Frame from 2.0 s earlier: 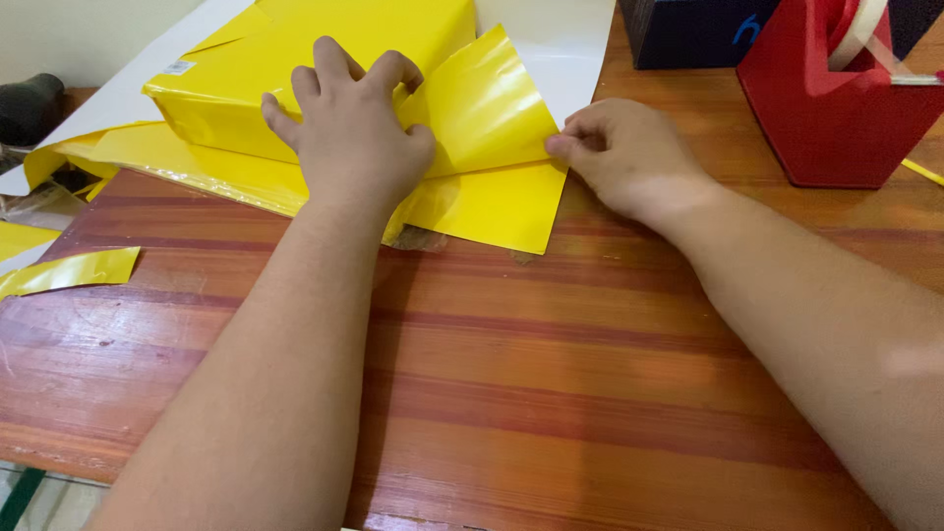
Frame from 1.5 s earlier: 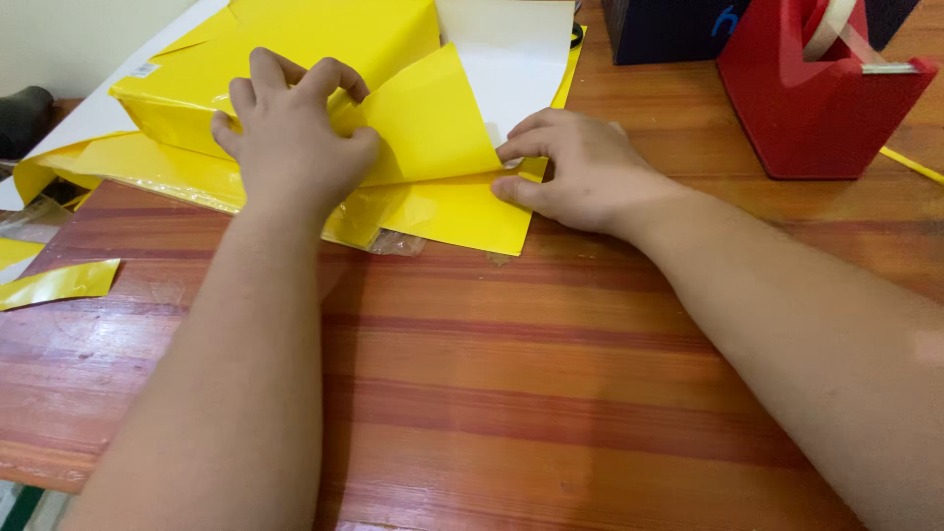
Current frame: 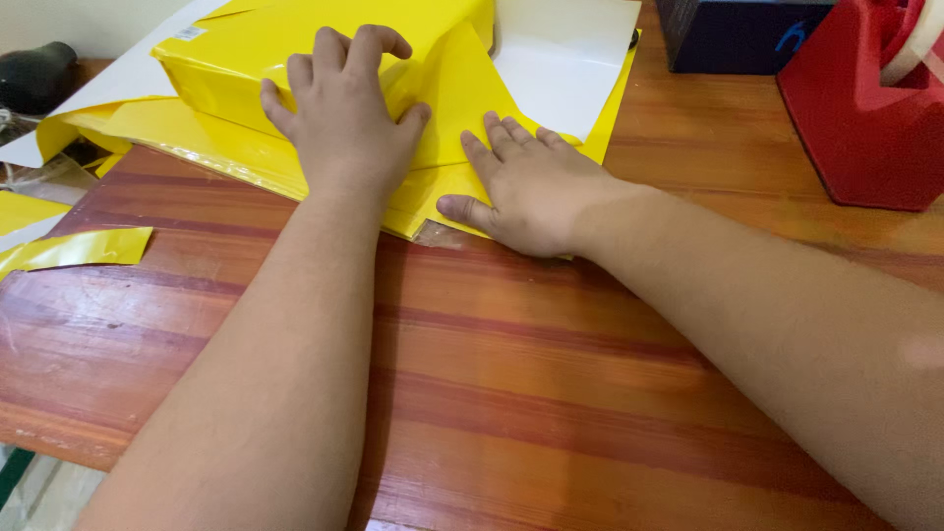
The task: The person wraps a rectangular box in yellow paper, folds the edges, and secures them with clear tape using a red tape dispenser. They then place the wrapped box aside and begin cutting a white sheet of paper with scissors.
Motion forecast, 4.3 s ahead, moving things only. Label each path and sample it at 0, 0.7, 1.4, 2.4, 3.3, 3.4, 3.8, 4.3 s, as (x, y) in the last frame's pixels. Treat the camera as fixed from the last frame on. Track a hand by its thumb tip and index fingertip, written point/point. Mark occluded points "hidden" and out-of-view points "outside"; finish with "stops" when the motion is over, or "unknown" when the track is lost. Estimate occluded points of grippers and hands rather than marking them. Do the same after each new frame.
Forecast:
box wrapped in yellow paper: (327, 47) (327, 49) (339, 51) (347, 50) (349, 53) (345, 51) (353, 56) (353, 56)
left hand: (416, 117)/(393, 53) (415, 116)/(397, 55) (427, 143)/(401, 49) (433, 161)/outside (430, 160)/outside (430, 163)/outside (465, 76)/outside (553, 153)/(495, 124)
right hand: (448, 205)/(473, 135) (469, 185)/(501, 79) (480, 174)/(508, 120) (488, 177)/(523, 122) (495, 172)/(519, 119) (503, 166)/(532, 116) (484, 177)/(508, 88) (495, 200)/(499, 130)

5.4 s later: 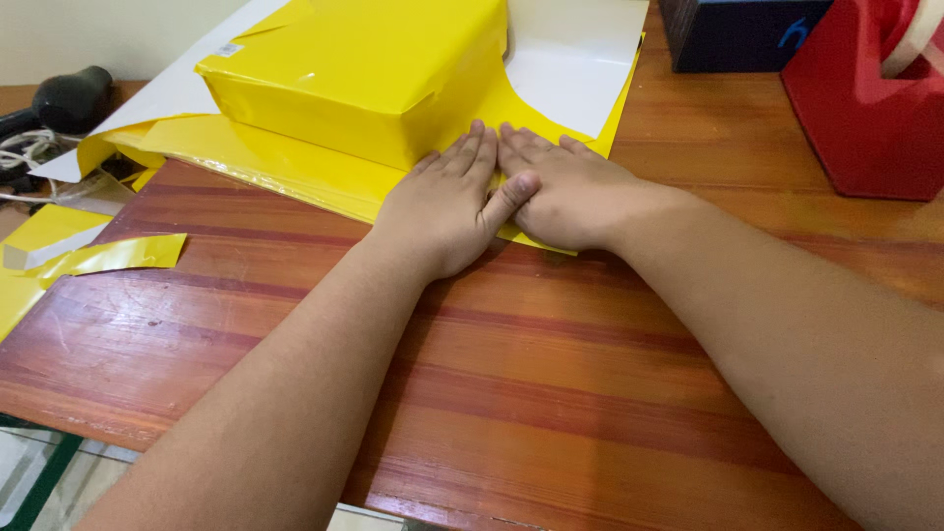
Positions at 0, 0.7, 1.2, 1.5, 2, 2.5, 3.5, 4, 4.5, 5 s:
piece of clear tape: hidden hidden hidden hidden outside outside (939, 107) (593, 97) (464, 59) (408, 53)
left hand: (531, 182)/(487, 130) (766, 118)/(720, 77) outside/(932, 82) outside/(931, 52) outside outside (939, 113)/(918, 135) (574, 104)/(580, 122) (387, 61)/(362, 19) (407, 54)/(385, 16)
right hand: (500, 192)/(495, 135) (742, 194)/(753, 172) outside outside outside outside outside (601, 63)/(602, 81) (469, 69)/(468, 46) (420, 81)/(408, 60)

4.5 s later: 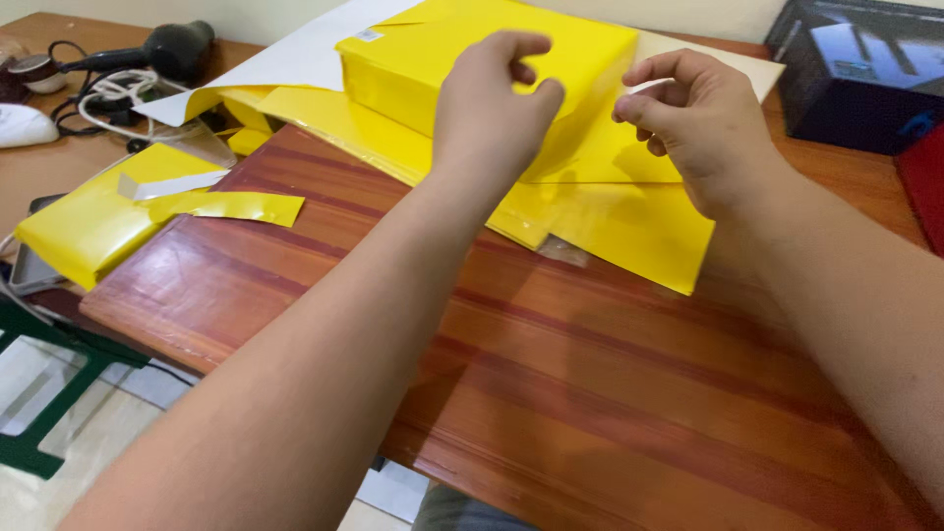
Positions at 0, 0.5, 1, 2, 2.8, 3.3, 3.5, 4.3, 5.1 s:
box wrapped in yellow paper: (487, 77) (473, 71) (479, 76) (485, 76) (517, 82) (542, 75) (531, 78) (542, 81) (516, 86)
piece of clear tape: (619, 94) (560, 77) (553, 84) hidden hidden hidden hidden hidden hidden
left hand: (554, 84)/(537, 41) (561, 79)/(547, 40) (552, 86)/(539, 78) (525, 75)/(513, 59) (520, 182)/(562, 112) (560, 204)/(554, 115) (612, 248)/(557, 179) (655, 203)/(611, 221) (555, 141)/(551, 105)
right hand: (622, 105)/(626, 84) (563, 105)/(556, 83) (562, 117)/(554, 95) (585, 131)/(575, 119) (754, 174)/(783, 154) (693, 260)/(732, 178) (644, 286)/(679, 171) (626, 273)/(699, 164) (576, 274)/(584, 192)

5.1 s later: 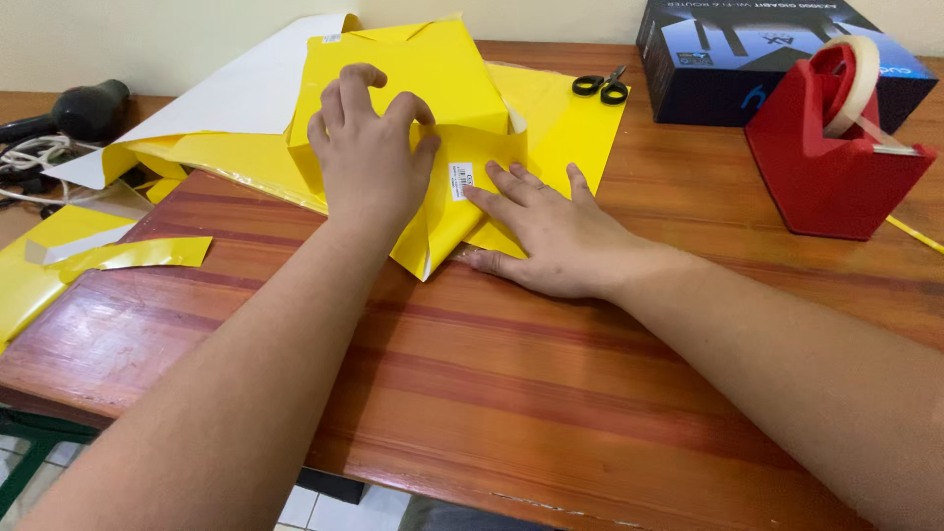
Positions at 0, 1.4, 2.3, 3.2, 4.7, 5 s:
box wrapped in yellow paper: (401, 100) (393, 96) (386, 97) (388, 92) (365, 101) (368, 98)
left hand: (434, 146)/(419, 114) (434, 195)/(404, 155) (426, 180)/(378, 163) (427, 252)/(388, 204) (432, 257)/(426, 227) (446, 223)/(421, 213)
right hand: (467, 263)/(469, 187) (463, 260)/(459, 192) (464, 246)/(452, 193) (461, 254)/(463, 198) (422, 222)/(404, 176) (497, 219)/(483, 197)

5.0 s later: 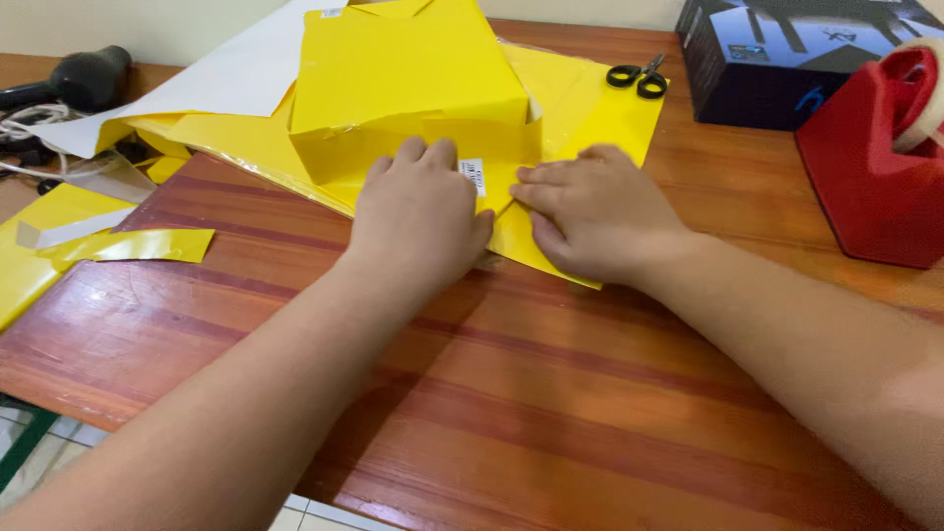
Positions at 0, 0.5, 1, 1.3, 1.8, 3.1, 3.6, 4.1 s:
box wrapped in yellow paper: (410, 81) (411, 76) (411, 80) (416, 85) (416, 80) (422, 78) (406, 102) (432, 105)
left hand: (487, 224)/(458, 211) (503, 137)/(486, 89) (488, 139)/(490, 101) (493, 137)/(493, 97) (483, 146)/(477, 105) (468, 182)/(442, 176) (427, 233)/(397, 229) (354, 180)/(357, 150)
right hand: (541, 222)/(524, 196) (527, 235)/(515, 182) (536, 205)/(534, 152) (524, 208)/(542, 146) (554, 191)/(549, 151) (553, 201)/(553, 136) (562, 175)/(557, 102) (477, 183)/(466, 141)

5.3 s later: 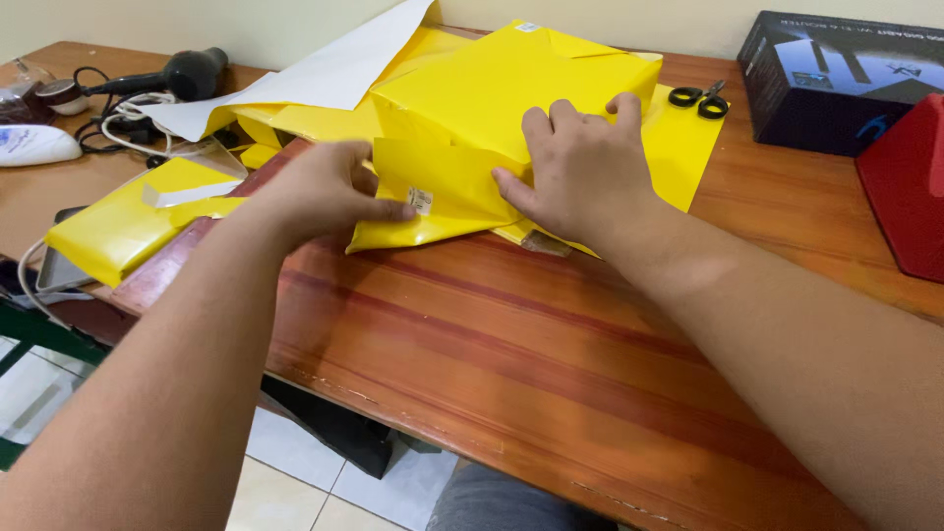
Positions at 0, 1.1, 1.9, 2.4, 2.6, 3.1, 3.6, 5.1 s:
box wrapped in yellow paper: (509, 111) (516, 111) (518, 108) (529, 113) (522, 111) (527, 113) (526, 111) (590, 118)
left hand: (417, 213)/(409, 172) (410, 174)/(379, 182) (414, 165)/(392, 169) (416, 167)/(391, 165) (435, 185)/(414, 166) (487, 259)/(465, 199) (534, 251)/(479, 188) (652, 177)/(649, 132)
right hand: (501, 177)/(539, 138) (497, 182)/(541, 141) (492, 186)/(537, 134) (497, 209)/(546, 124) (494, 214)/(547, 130) (493, 218)/(543, 140) (511, 205)/(550, 137) (667, 222)/(700, 207)

